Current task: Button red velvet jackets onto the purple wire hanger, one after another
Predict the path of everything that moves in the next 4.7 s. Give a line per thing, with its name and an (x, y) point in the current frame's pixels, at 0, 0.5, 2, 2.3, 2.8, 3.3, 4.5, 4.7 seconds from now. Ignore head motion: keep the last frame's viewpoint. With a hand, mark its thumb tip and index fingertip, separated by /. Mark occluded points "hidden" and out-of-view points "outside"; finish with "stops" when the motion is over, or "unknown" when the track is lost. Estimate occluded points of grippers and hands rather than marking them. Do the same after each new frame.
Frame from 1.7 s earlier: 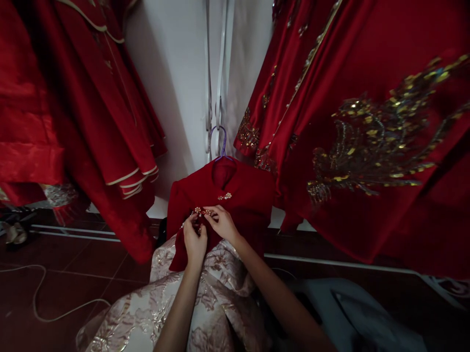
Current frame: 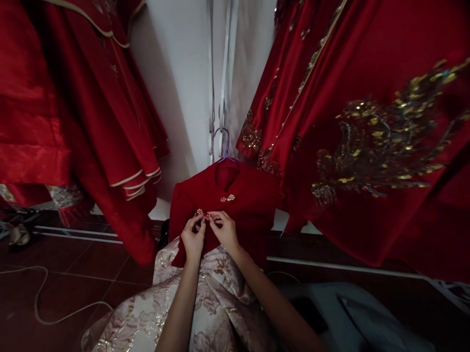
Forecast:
left hand: (205, 222)/(203, 216) (203, 221)/(201, 217) (208, 241)/(204, 235) (209, 239)/(207, 235) (209, 240)/(206, 235) (210, 241)/(207, 236) (193, 238)/(189, 233) (200, 239)/(198, 236)
right hand: (212, 220)/(208, 214) (212, 217)/(208, 213) (211, 235)/(211, 233) (217, 234)/(215, 231) (216, 235)/(214, 233) (213, 237)/(212, 233) (220, 239)/(220, 236) (220, 239)/(220, 236)

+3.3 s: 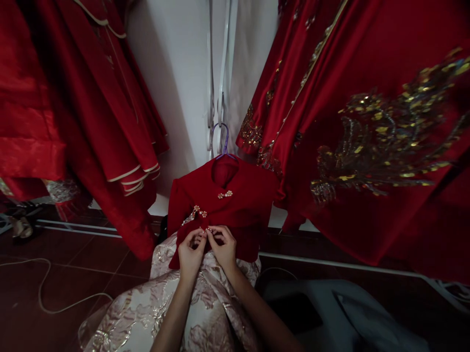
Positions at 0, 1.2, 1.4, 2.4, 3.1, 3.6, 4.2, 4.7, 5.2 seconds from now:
left hand: (207, 237)/(204, 232) (190, 234)/(186, 228) (198, 235)/(195, 232) (205, 237)/(201, 234) (201, 215)/(202, 214) (202, 214)/(203, 213) (210, 204)/(216, 211) (230, 197)/(225, 193) (230, 197)/(227, 195)
right hand: (211, 233)/(209, 229) (217, 235)/(218, 233) (217, 235)/(217, 232) (212, 235)/(211, 232) (223, 229)/(218, 236) stops

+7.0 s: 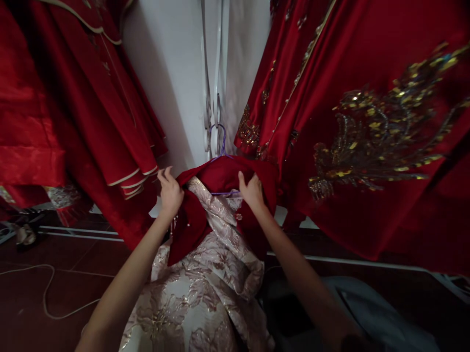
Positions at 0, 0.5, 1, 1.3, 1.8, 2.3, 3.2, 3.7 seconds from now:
red velvet jacket: (220, 180) (186, 218) (174, 235) stops
pink floral brocade dress: (207, 281) (207, 281) (212, 272) (212, 272) (212, 277) (213, 278) (215, 287) (212, 276)
left hand: (179, 189)/(174, 170) (174, 201)/(176, 202) (191, 179)/(191, 183) (183, 182)/(182, 190) (204, 197)/(205, 198) (230, 213)/(230, 210) (241, 208)/(245, 208) (177, 195)/(180, 197)
right hand: (239, 175)/(252, 172) (256, 186)/(264, 185) (264, 177)/(261, 179) (276, 171)/(274, 172) (275, 198)/(272, 198) (305, 179)/(303, 178) (265, 168)/(262, 168) (263, 167)/(266, 170)

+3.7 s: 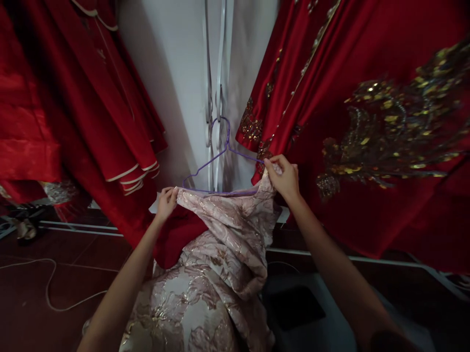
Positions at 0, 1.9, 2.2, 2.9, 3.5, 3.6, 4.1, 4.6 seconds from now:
red velvet jacket: (178, 235) (174, 233) (174, 231) (171, 212) (184, 207) (186, 208) (184, 203) (182, 199)
pink floral brocade dress: (213, 272) (215, 267) (215, 271) (209, 279) (211, 284) (210, 284) (200, 285) (200, 285)
left hand: (177, 190)/(180, 192) (183, 210)/(179, 207) unknown
right hand: (266, 161)/(268, 165) (265, 164)/(267, 167) (266, 164)/(268, 168) (262, 173)/(269, 179) (262, 177)/(268, 184) (261, 176)/(267, 184) (221, 184)/(218, 185) (225, 182)/(224, 176)

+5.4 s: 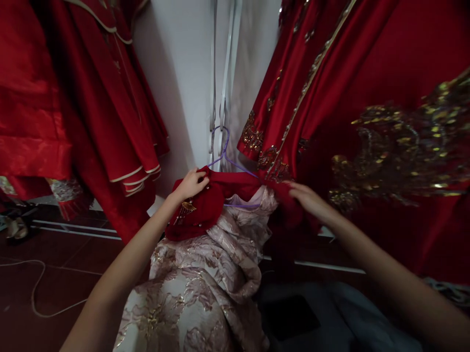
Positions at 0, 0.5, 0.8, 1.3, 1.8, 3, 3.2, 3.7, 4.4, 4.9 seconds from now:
red velvet jacket: (209, 198) (233, 199) (228, 191) (230, 199) (229, 191) (227, 199) stops
left hand: (208, 179)/(206, 184) (209, 178)/(207, 186) (205, 199)/(203, 208) (222, 207)/(218, 207) (205, 207)/(203, 201) (220, 213)/(221, 207) (221, 210)/(223, 206) (221, 211)/(222, 207) (220, 211)/(222, 206) (223, 209)/(226, 207)
right hand: (284, 192)/(278, 193) (217, 202)/(224, 205) (237, 207)/(242, 208) (229, 210)/(227, 203) (234, 208)/(239, 205) (228, 208)/(227, 204) (228, 207)/(227, 200) (226, 208)/(226, 199) (225, 210)/(227, 198) (226, 206)/(227, 196)

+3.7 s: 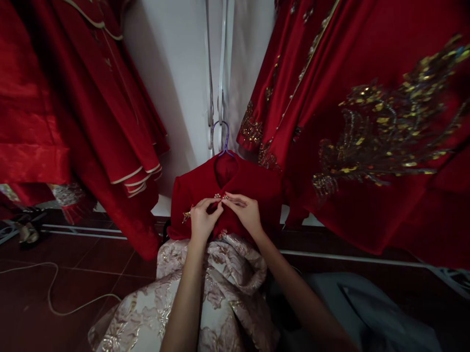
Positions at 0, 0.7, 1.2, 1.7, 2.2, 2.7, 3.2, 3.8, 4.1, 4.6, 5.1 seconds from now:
left hand: (221, 206)/(222, 202) (220, 206)/(222, 202) (223, 204)/(225, 202) (219, 221)/(218, 208) (209, 211)/(219, 214) (200, 212)/(200, 212) (185, 218)/(198, 212) (198, 214)/(193, 208) (197, 213)/(193, 208) (196, 213)/(193, 208) (189, 220)/(187, 216)
right hand: (226, 203)/(226, 195) (225, 205)/(226, 193) (226, 202)/(226, 191) (229, 228)/(230, 220) (221, 219)/(219, 212) (206, 217)/(208, 208) (203, 220)/(206, 212) (212, 212)/(213, 207) (201, 209)/(201, 205) (201, 209)/(201, 205) (215, 216)/(211, 215)

